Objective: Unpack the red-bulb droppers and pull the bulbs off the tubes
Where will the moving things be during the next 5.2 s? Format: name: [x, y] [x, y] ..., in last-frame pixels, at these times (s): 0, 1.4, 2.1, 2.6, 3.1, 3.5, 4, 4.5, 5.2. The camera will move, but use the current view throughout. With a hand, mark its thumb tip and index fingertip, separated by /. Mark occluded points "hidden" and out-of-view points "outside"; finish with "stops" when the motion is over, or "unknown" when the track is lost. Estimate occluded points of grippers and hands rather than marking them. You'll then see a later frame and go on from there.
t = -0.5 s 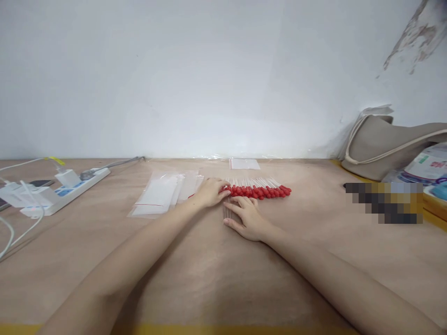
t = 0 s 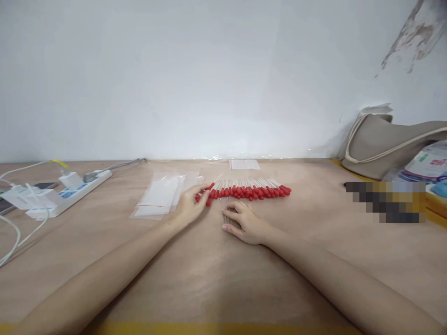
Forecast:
red rubber bulb: [209, 188] [218, 215] [214, 222] [194, 204] [199, 196] [201, 199] hidden hidden hidden
clear glass tube: [219, 178] [229, 214] [227, 223] [234, 210] [233, 205] [229, 209] hidden hidden hidden
red rubber bulb: hidden hidden hidden hidden hidden hidden [212, 191] [205, 198] [219, 212]
clear glass tube: hidden hidden hidden hidden hidden hidden [217, 183] [218, 190] [231, 213]
left hand: [209, 191]/[212, 185] [223, 214]/[224, 215] [217, 220]/[213, 230] [198, 205]/[198, 218] [201, 198]/[201, 195] [206, 199]/[206, 200] [214, 194]/[209, 196] [203, 201]/[202, 201] [224, 216]/[226, 208]
right hand: [225, 229]/[221, 214] [231, 215]/[231, 217] [235, 224]/[229, 223] [242, 215]/[233, 211] [241, 210]/[237, 209] [229, 217]/[230, 212] [228, 220]/[228, 209] [236, 208]/[240, 189] [233, 213]/[232, 214]

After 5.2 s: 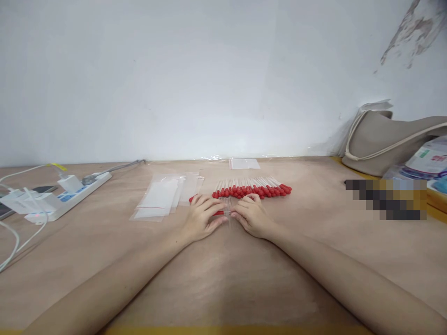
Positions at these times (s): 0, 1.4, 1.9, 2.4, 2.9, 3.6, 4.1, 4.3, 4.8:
red rubber bulb: [219, 213] [201, 203] [197, 195] hidden hidden hidden hidden hidden hidden
clear glass tube: [231, 213] [233, 204] [235, 209] [232, 212] hidden hidden hidden hidden hidden
red rubber bulb: hidden hidden hidden hidden [213, 195] [208, 203] [220, 212] [221, 214] [219, 218]
clear glass tube: hidden hidden hidden hidden [218, 186] [222, 201] [232, 211] [232, 213] [230, 219]
left hand: [224, 217]/[226, 209] [201, 203]/[201, 212] [201, 196]/[201, 195] [201, 195]/[204, 196] [215, 192]/[211, 198] [208, 205]/[211, 202] [223, 217]/[225, 207] [225, 215]/[225, 212] [223, 215]/[217, 225]
right hand: [233, 213]/[233, 215] [244, 205]/[239, 203] [242, 209]/[237, 208] [230, 221]/[231, 208] [231, 219]/[233, 207] [246, 198]/[244, 189] [233, 213]/[229, 210] [231, 215]/[229, 214] [233, 218]/[229, 218]

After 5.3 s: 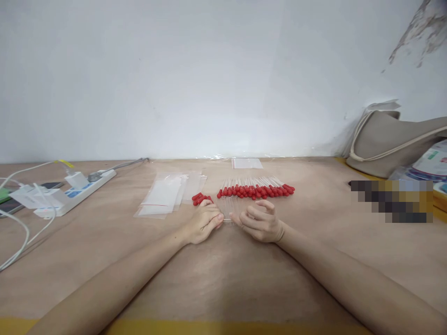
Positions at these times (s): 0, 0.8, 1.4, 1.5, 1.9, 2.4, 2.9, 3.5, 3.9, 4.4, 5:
red rubber bulb: [219, 220] [202, 192] hidden hidden hidden hidden hidden hidden hidden hidden hidden
clear glass tube: [230, 220] [240, 206] [237, 209] hidden hidden hidden hidden hidden hidden hidden hidden
red rubber bulb: hidden hidden hidden hidden hidden [220, 192] [218, 197] [223, 210] [227, 214] [222, 218] [189, 183]
clear glass tube: hidden hidden hidden hidden hidden [225, 184] [229, 187] [237, 210] [238, 214] [234, 219] [242, 200]
left hand: [223, 215]/[217, 230] [202, 194]/[203, 192] [209, 207]/[213, 202] [209, 207]/[212, 202] [209, 204]/[209, 201] [226, 194]/[223, 192] [214, 200]/[216, 197] [222, 217]/[228, 204] [229, 214]/[231, 214] [226, 217]/[221, 225] [192, 185]/[194, 183]
right hand: [242, 219]/[227, 226] [248, 207]/[243, 206] [232, 220]/[234, 210] [232, 221]/[234, 210] [232, 220]/[233, 205] [238, 208]/[235, 201] [242, 202]/[246, 184] [239, 212]/[237, 212] [237, 216]/[237, 218] [242, 216]/[238, 217] [251, 206]/[245, 202]

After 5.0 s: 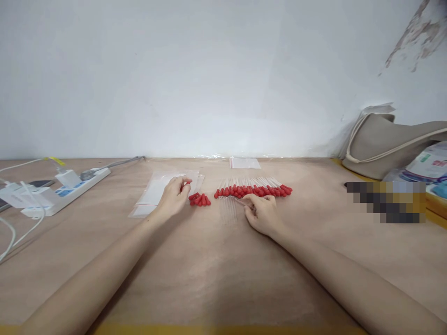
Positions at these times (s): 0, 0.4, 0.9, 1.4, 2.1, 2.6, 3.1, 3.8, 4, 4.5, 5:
red rubber bulb: [186, 183] [191, 191] hidden hidden hidden hidden hidden hidden hidden hidden hidden
clear glass tube: [240, 201] [237, 208] [236, 211] hidden hidden hidden hidden hidden hidden hidden hidden
red rubber bulb: [217, 195] [217, 195] [217, 195] [216, 189] [218, 213] [222, 215] [221, 221] [192, 195] [187, 182] [189, 191] hidden
clear glass tube: hidden hidden hidden [223, 183] [234, 210] [233, 214] [232, 222] [238, 201] [242, 202] [238, 209] [236, 211]
left hand: [189, 185]/[191, 183] [199, 192]/[194, 190] [208, 192]/[205, 191] [212, 190]/[210, 193] [213, 217]/[215, 213] [226, 216]/[228, 212] [224, 220]/[223, 225] [191, 197]/[195, 203] [186, 186]/[193, 180] [189, 190]/[192, 188] [201, 193]/[202, 191]
right hand: [248, 207]/[243, 202] [240, 209]/[238, 207] [233, 217]/[235, 206] [240, 207]/[241, 205] [241, 213]/[236, 201] [235, 216]/[231, 214] [237, 223]/[235, 220] [250, 210]/[244, 202] [251, 208]/[245, 202] [242, 212]/[241, 209] [234, 226]/[236, 207]

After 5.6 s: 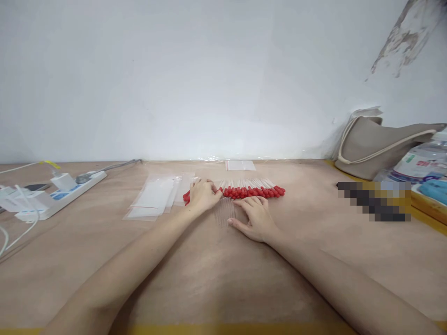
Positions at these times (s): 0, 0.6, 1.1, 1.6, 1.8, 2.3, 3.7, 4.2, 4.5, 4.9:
red rubber bulb: [219, 191] [214, 213] [220, 217] [219, 224] [216, 228] [196, 215] hidden hidden hidden hidden
clear glass tube: [223, 183] [230, 213] [230, 217] [229, 224] [227, 228] [237, 208] [233, 213] hidden hidden hidden
red rubber bulb: hidden hidden hidden hidden hidden hidden [218, 195] [208, 180] [210, 216] [216, 218]
clear glass tube: hidden hidden hidden hidden hidden hidden [222, 186] [218, 173] [226, 216] [230, 218]
left hand: [219, 191]/[216, 194] [208, 217]/[211, 213] [223, 220]/[226, 214] [220, 223]/[220, 226] [217, 225]/[216, 231] [201, 216]/[201, 225] [220, 191]/[214, 193] [209, 186]/[205, 187] [211, 217]/[211, 212] [216, 221]/[218, 214]
right hand: [231, 221]/[233, 203] [235, 216]/[229, 206] [231, 218]/[228, 215] [231, 224]/[231, 222] [231, 226]/[229, 225] [246, 214]/[237, 210] [235, 215]/[236, 208] [241, 208]/[242, 193] [238, 214]/[239, 192] [232, 221]/[230, 217]

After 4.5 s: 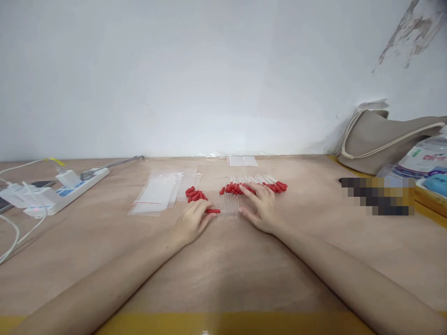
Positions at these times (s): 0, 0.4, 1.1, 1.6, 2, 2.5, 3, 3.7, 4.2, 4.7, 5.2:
red rubber bulb: [213, 211] [219, 213] [220, 219] [190, 191] [190, 183] [188, 181] hidden hidden hidden hidden hidden
clear glass tube: [229, 211] [233, 213] [231, 219] [241, 200] [243, 204] [238, 208] hidden hidden hidden hidden hidden
red rubber bulb: hidden hidden [222, 191] [222, 191] [222, 191] [222, 191] [223, 189] [216, 207] [218, 213] [220, 217] [187, 189]
clear glass tube: hidden hidden hidden hidden hidden hidden [226, 182] [232, 206] [232, 213] [231, 217] [235, 202]
left hand: [214, 212]/[214, 207] [219, 216]/[221, 209] [224, 218]/[222, 219] [189, 193]/[196, 197] [193, 186]/[193, 182] [194, 179]/[193, 182] [225, 188]/[218, 192] [216, 210]/[212, 209] [223, 217]/[224, 204] [226, 217]/[224, 218] [187, 190]/[194, 189]
right hand: [241, 209]/[241, 187] [234, 216]/[232, 212] [234, 218]/[235, 217] [251, 204]/[246, 200] [251, 205]/[246, 203] [243, 213]/[240, 207] [238, 218]/[236, 202] [239, 213]/[238, 190] [235, 215]/[231, 212] [236, 218]/[234, 217] [247, 205]/[241, 201]

